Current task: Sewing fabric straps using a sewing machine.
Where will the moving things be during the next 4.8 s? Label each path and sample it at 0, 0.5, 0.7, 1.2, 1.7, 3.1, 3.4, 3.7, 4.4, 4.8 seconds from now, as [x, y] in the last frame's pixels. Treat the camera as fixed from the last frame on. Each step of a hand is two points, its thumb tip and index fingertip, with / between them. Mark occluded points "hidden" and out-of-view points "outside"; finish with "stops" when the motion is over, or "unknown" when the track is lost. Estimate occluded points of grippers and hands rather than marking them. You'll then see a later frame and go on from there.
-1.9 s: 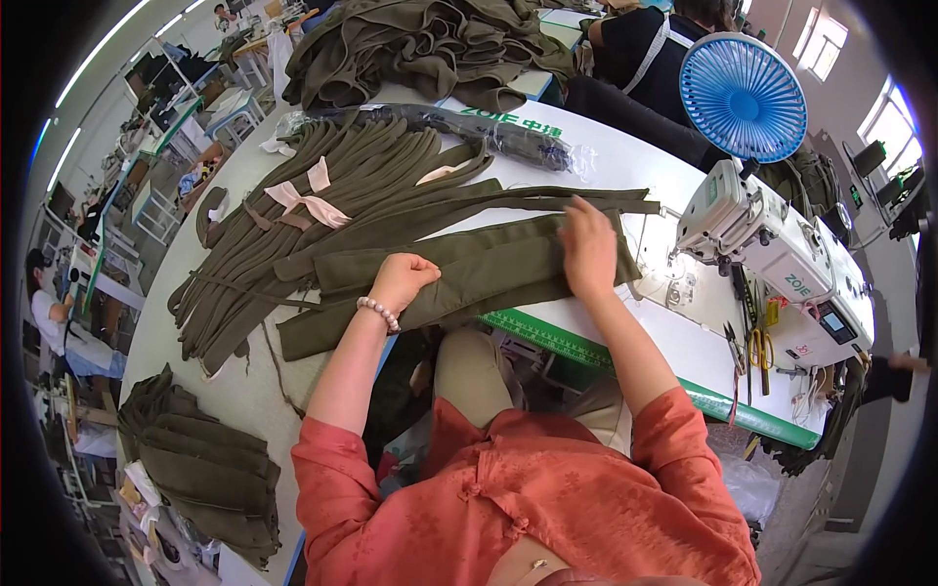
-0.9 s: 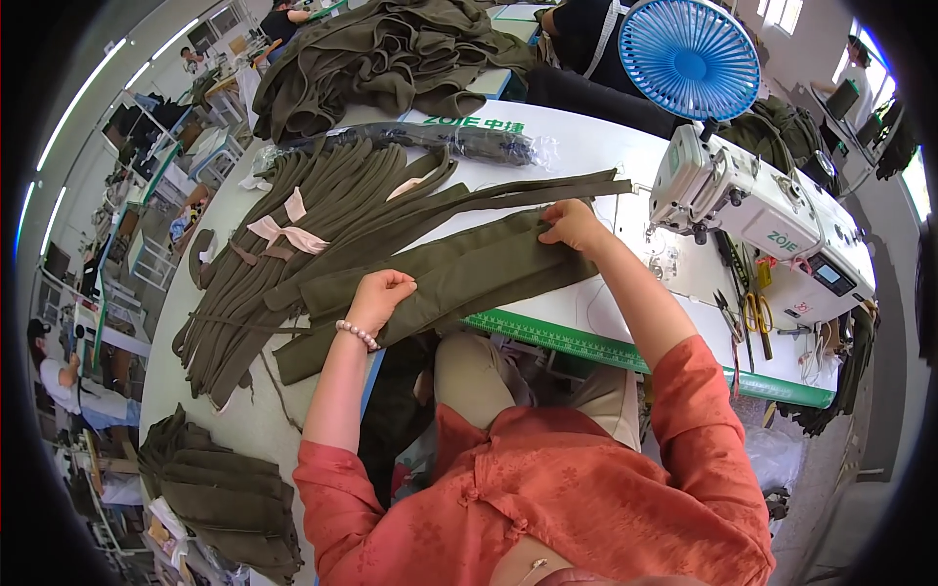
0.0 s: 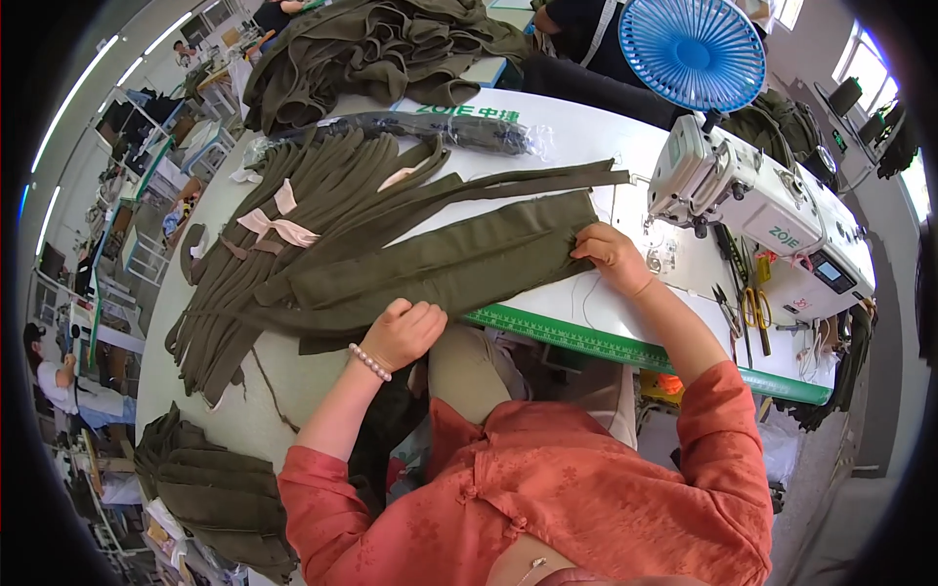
olive green fabric band: [447, 268] [455, 270] [458, 268] [459, 267] [466, 264] [465, 262] [470, 263] [469, 266] [477, 263] [478, 264]
right hand: [587, 255]/[581, 253] [600, 270]/[584, 264] [543, 275]/[527, 234] [539, 305]/[530, 244] [553, 291]/[547, 233] [549, 294]/[549, 256] [567, 274]/[565, 252] [575, 253]/[570, 243] [588, 241]/[585, 235] [599, 224]/[595, 219]

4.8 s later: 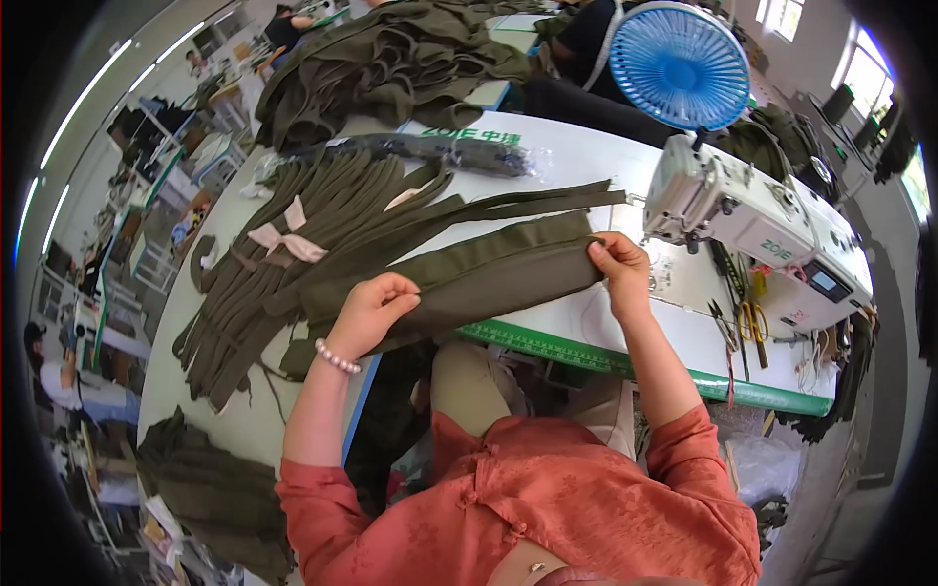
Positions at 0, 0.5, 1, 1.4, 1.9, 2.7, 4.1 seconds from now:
olive green fabric band: [476, 283] [461, 292] [454, 306] [439, 291] stops
left hand: [411, 299]/[410, 296] [433, 294]/[433, 291] [438, 299]/[430, 284] [357, 338]/[348, 313] [340, 341]/[336, 316] [337, 324]/[331, 321] [333, 326]/[325, 324]
right hand: [593, 244]/[589, 239] [517, 250]/[510, 227] [453, 292]/[452, 280] [481, 263]/[484, 256] [496, 260]/[498, 256] [501, 258]/[504, 258] [505, 260]/[508, 257]

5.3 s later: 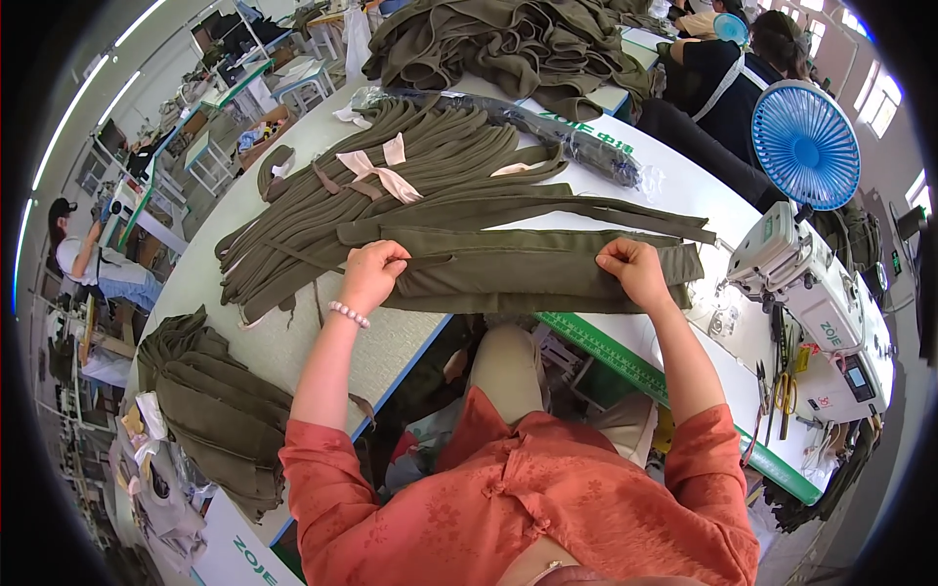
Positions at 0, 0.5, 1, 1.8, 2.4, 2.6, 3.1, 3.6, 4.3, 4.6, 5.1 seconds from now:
olive green fabric band: [528, 270] [545, 261] [558, 262] [562, 281] [551, 293] [550, 292] [552, 285] [552, 293] [537, 277] stops
left hand: [403, 264]/[403, 260] [417, 242]/[419, 230] [562, 282]/[543, 242] [530, 265]/[553, 264] [485, 243]/[504, 238] [483, 240]/[501, 235] [489, 242]/[502, 234] [529, 266]/[527, 245] [564, 294]/[558, 273] [561, 285]/[557, 269] [553, 279]/[551, 266]
right hand: [601, 258]/[603, 257] [590, 251]/[596, 255] [590, 253]/[596, 255] [598, 275]/[604, 275] [591, 304]/[592, 308] [591, 305]/[592, 309] [591, 308]/[590, 312] [585, 307]/[583, 309] [573, 293]/[573, 294] stops

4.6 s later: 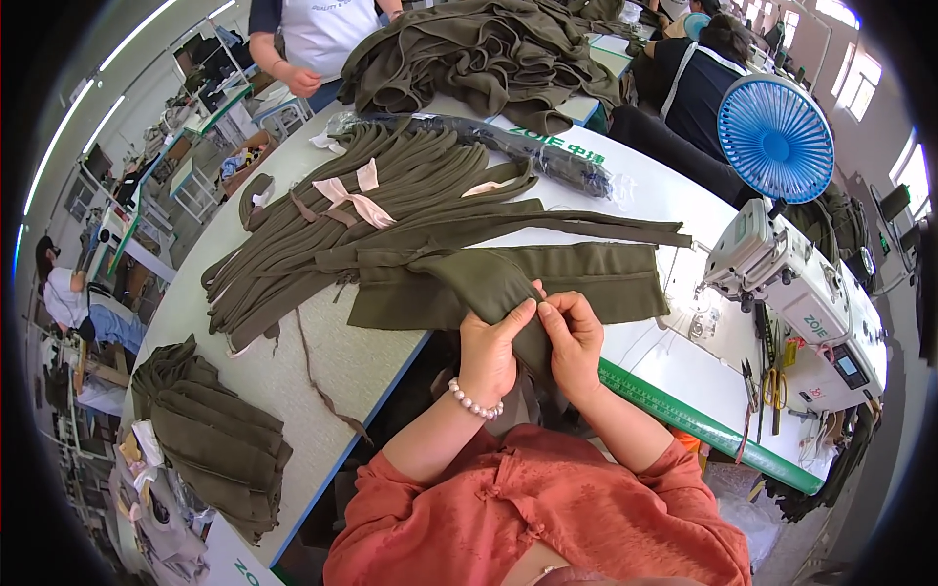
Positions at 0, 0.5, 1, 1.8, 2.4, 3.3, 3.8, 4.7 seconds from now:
olive green fabric band: [506, 293] [507, 292] [494, 304] [463, 285] [445, 289] [268, 318] [274, 324] [274, 324]
olive green fabric band: [542, 270] [542, 270] [542, 270] [542, 270] [542, 270] [506, 287] [515, 283] [483, 292]
left hand: [531, 302]/[527, 286] [523, 297]/[521, 284] [462, 246]/[466, 239] [402, 227]/[402, 218] [359, 238]/[371, 224] [230, 346]/[241, 345] [391, 333]/[362, 301] unknown
right hand: [544, 307]/[546, 308] [540, 304]/[542, 303] [539, 342]/[536, 334] [540, 337]/[538, 337] [525, 335]/[528, 320] [574, 304]/[589, 256] [606, 319]/[641, 265] [503, 306]/[548, 255]

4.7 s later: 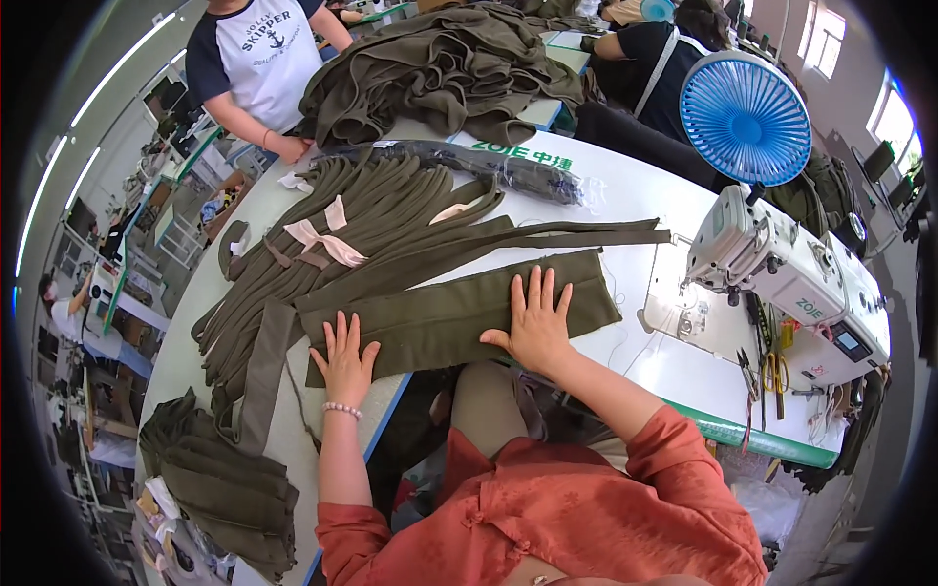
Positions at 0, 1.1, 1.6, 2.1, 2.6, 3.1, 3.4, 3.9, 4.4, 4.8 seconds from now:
right hand: [483, 332]/[523, 274] [478, 325]/[526, 280] [478, 325]/[520, 278] [476, 329]/[522, 280] [526, 321]/[562, 258] [529, 323]/[525, 268] [542, 321]/[539, 267] [571, 286]/[566, 242] [577, 274]/[562, 248] [574, 267]/[567, 248]

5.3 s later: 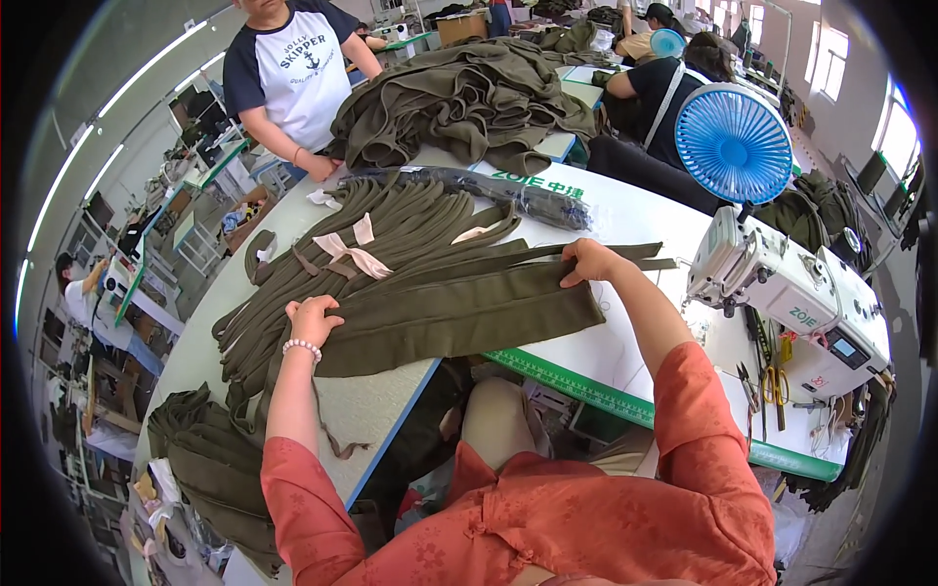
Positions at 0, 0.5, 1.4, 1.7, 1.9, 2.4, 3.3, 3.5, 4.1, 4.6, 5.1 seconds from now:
olive green fabric band: [457, 314] [445, 309] [433, 307] [418, 313] [412, 294] [476, 262] [400, 255] [380, 265] [378, 218] outside hidden
left hand: [342, 323]/[334, 311] [326, 317]/[320, 308] [325, 324]/[318, 314] [321, 323]/[315, 315] [308, 331]/[304, 326] [411, 313]/[409, 294] [357, 174]/[362, 179] [316, 171]/[325, 177] [359, 157]/[362, 163] [400, 344]/[391, 314] [418, 430]/[396, 378]
right hand: [568, 282]/[568, 263] [562, 262]/[566, 254] [498, 269]/[508, 253] [503, 266]/[501, 256] [512, 237]/[506, 231] [461, 190]/[454, 180] [456, 309]/[455, 317] [466, 363]/[467, 356] [462, 322]/[461, 326] [427, 266]/[428, 223] [502, 364]/[491, 351]

